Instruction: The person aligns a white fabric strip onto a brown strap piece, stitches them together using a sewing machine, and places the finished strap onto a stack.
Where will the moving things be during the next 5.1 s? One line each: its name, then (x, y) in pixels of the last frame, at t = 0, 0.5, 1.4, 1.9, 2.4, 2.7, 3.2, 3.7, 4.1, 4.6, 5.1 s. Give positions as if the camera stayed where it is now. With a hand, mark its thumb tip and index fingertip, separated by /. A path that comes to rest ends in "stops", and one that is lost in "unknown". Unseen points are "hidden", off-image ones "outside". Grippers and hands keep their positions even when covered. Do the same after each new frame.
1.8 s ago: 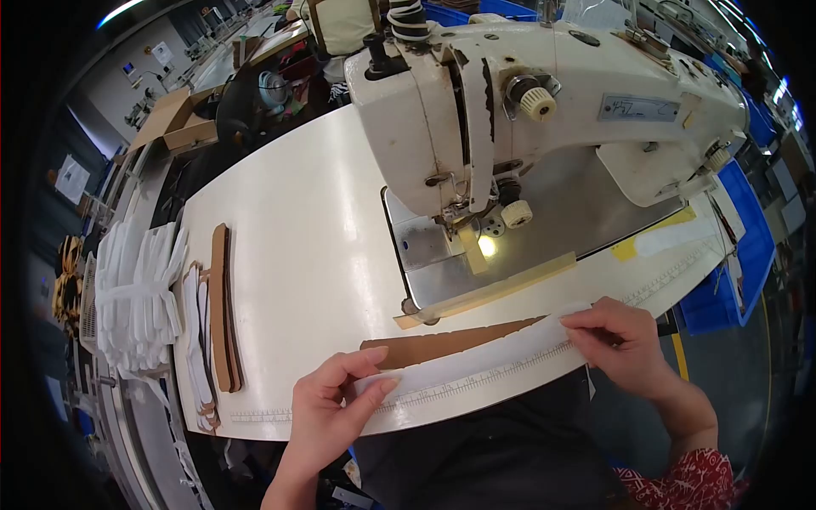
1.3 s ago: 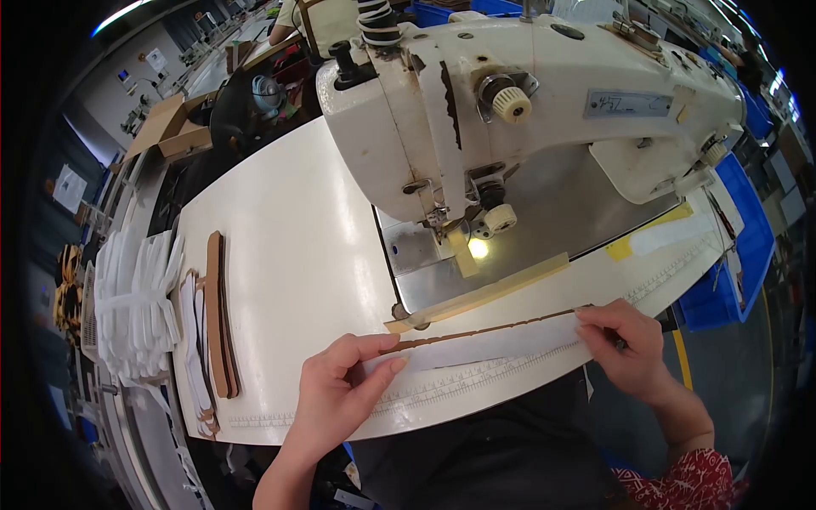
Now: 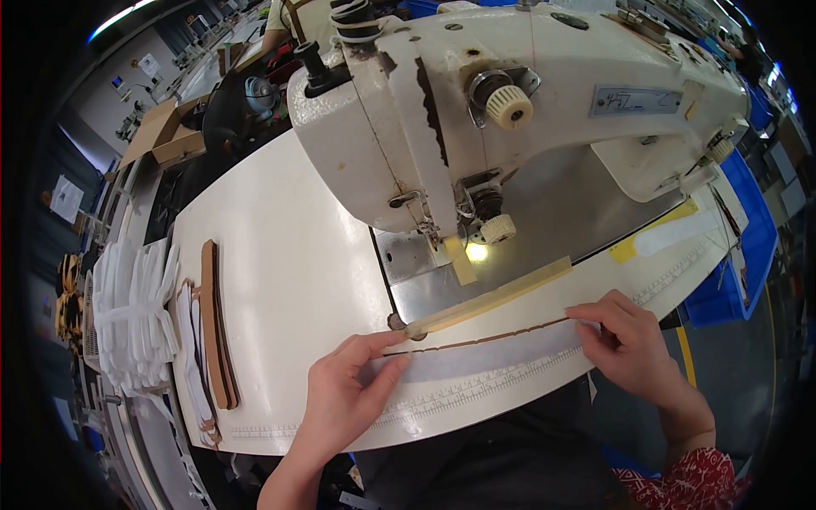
white fabric strip: (485, 354) (485, 354) (485, 354) (485, 354) (484, 355) (460, 359) (454, 363) (452, 374) (453, 374) (452, 370) (455, 367)
brown strap piece: (485, 340) (485, 341) (485, 341) (485, 341) (484, 341) (466, 346) (456, 361) (457, 371) (463, 366) (463, 359) (468, 358)
left hand: (401, 362)/(394, 339) (399, 359)/(392, 337) (401, 360)/(395, 338) (401, 360)/(396, 337) (401, 360)/(396, 335) (399, 362)/(396, 337) (343, 358)/(328, 333) (398, 376)/(394, 359) (436, 341)/(417, 312) (411, 310)/(404, 302) (417, 297)/(408, 287)
right hand: (584, 330)/(574, 314) (584, 328)/(575, 312) (584, 330)/(573, 315) (583, 331)/(573, 316) (548, 365)/(527, 343) (503, 385)/(470, 367) (498, 384)/(458, 370) (452, 412)/(446, 390) (465, 417)/(458, 397) (468, 419)/(463, 399) (479, 419)/(471, 402)

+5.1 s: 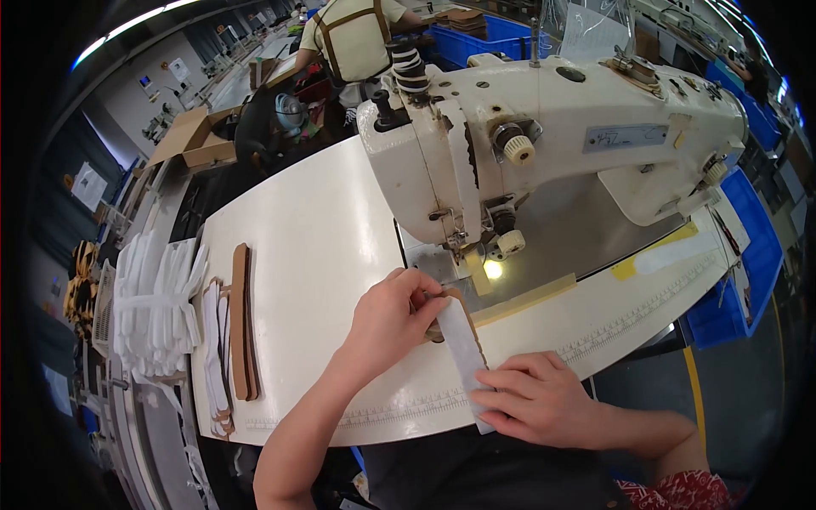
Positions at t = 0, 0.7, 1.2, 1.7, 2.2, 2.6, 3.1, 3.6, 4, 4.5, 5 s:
left hand: (439, 303)/(432, 295) (443, 301)/(434, 299) (448, 299)/(440, 293) (434, 300)/(434, 286) (451, 351)/(454, 336) (459, 347)/(463, 330) (460, 344)/(465, 314) (443, 318)/(449, 298) (446, 307)/(443, 290) (452, 307)/(445, 300) (457, 303)/(459, 293)

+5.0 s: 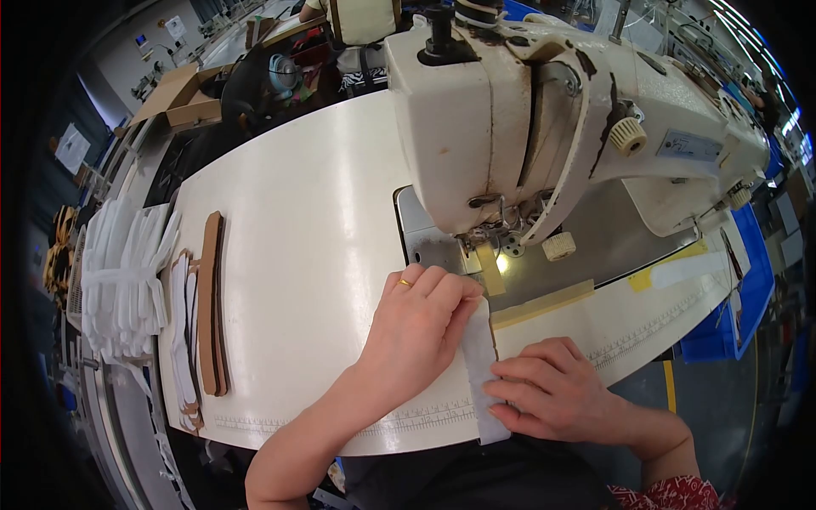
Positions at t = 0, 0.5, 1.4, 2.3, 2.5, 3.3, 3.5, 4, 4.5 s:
brown strap piece: (493, 357) (494, 359) (468, 370) (466, 367) (468, 366) (475, 371) (476, 372) (483, 361) (488, 353)
left hand: (467, 305)/(471, 294) (468, 305)/(477, 285) (463, 302)/(475, 281) (458, 296)/(475, 268) (453, 292)/(469, 261) (456, 351)/(459, 293) (452, 347)/(460, 295) (457, 345)/(478, 320) (455, 324)/(469, 291)
right hand: (497, 408)/(494, 388) (499, 408)/(489, 387) (502, 411)/(491, 388) (496, 431)/(478, 402) (496, 432)/(478, 403) (499, 431)/(491, 403) stops

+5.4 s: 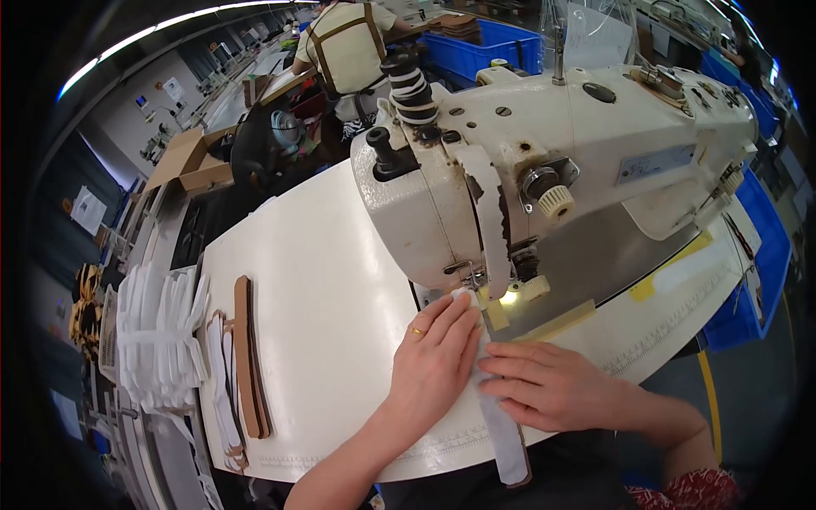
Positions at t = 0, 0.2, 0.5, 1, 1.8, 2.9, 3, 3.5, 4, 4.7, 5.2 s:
brown strap piece: (492, 398) (493, 399) (496, 388) (506, 383) (504, 385) (512, 391) (512, 391) (511, 391) stops
left hand: (474, 332)/(475, 310) (474, 328)/(473, 307) (470, 321)/(469, 301) (486, 454)/(492, 440) (500, 469)/(507, 458) (518, 486)/(528, 475) (519, 487)/(529, 476) (513, 486)/(527, 475) (510, 492)/(500, 468) (512, 468)/(515, 468) (511, 469)/(512, 470)
right hand: (507, 407)/(493, 387) (508, 406)/(494, 384) (514, 411)/(502, 395) (553, 460)/(555, 459) (531, 461)/(534, 456) (536, 482)/(525, 475) (536, 483)/(525, 476) (541, 477)/(533, 476) (535, 461)/(530, 483) (524, 463)/(524, 476) (545, 462)/(530, 457)

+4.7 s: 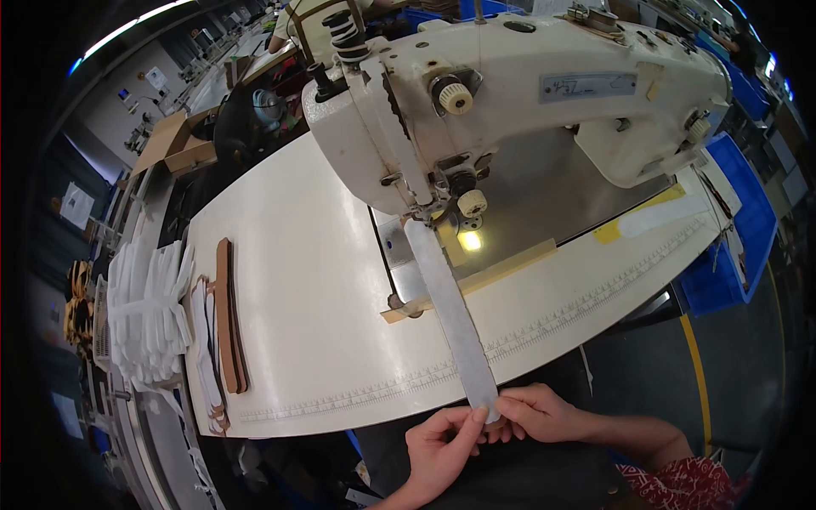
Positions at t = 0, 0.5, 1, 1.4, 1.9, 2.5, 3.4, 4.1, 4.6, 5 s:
white fabric strip: (455, 319) (452, 320) (455, 323) (448, 313) (434, 271) (428, 243) (420, 245) (407, 337) (456, 324) (452, 322)
brown strap piece: (468, 319) (465, 320) (465, 323) (458, 312) (442, 270) (437, 248) (427, 246) (415, 336) (466, 324) (463, 321)
left hand: (478, 412)/(483, 414) (478, 414)/(482, 418) (459, 308)/(443, 273) (452, 293)/(435, 254) (449, 291)/(432, 251) (437, 278)/(432, 252) (409, 261)/(417, 244) (390, 308)/(404, 276) (435, 275)/(427, 241) (439, 275)/(429, 238)
right hand: (492, 409)/(494, 425) (513, 407)/(494, 398) (512, 412)/(494, 401) (511, 392)/(487, 382) (490, 348)/(469, 336) (471, 299)/(452, 287) (474, 281)/(442, 262) (472, 264)/(433, 247) (471, 268)/(461, 255) (473, 276)/(450, 256)

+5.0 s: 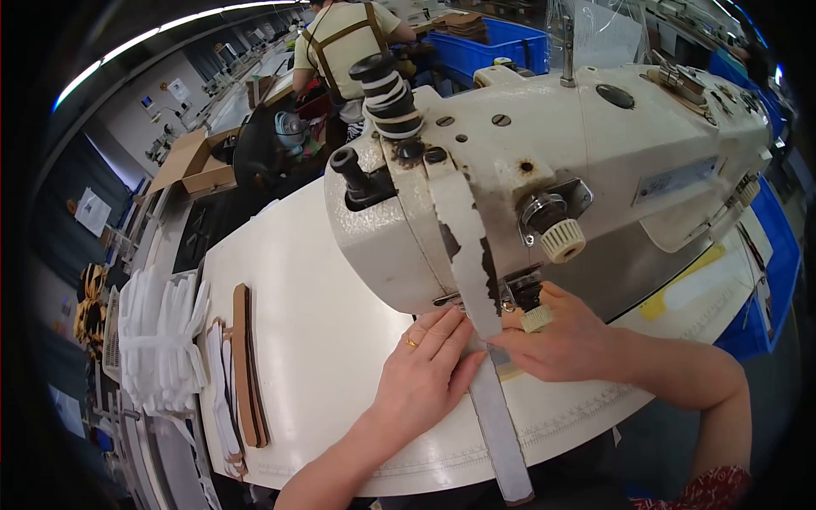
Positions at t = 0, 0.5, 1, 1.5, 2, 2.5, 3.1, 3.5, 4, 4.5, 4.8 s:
white fabric strip: (491, 408) (491, 394) (479, 363) (474, 349) (468, 328) (419, 268) (366, 201) (338, 165) (224, 397) stops
brown strap piece: (502, 408) (502, 394) (490, 363) (484, 354) (489, 377) (437, 296) (378, 200) (349, 152) (224, 397) stops
left hand: (478, 357)/(471, 319) (487, 370)/(467, 321) (486, 372)/(469, 323) (487, 372)/(470, 325) (483, 372)/(472, 328) (465, 354)/(472, 336) (431, 264)/(427, 246) (323, 171)/(317, 168) (215, 417)/(196, 398) (248, 450)/(240, 433) (248, 449)/(238, 429)

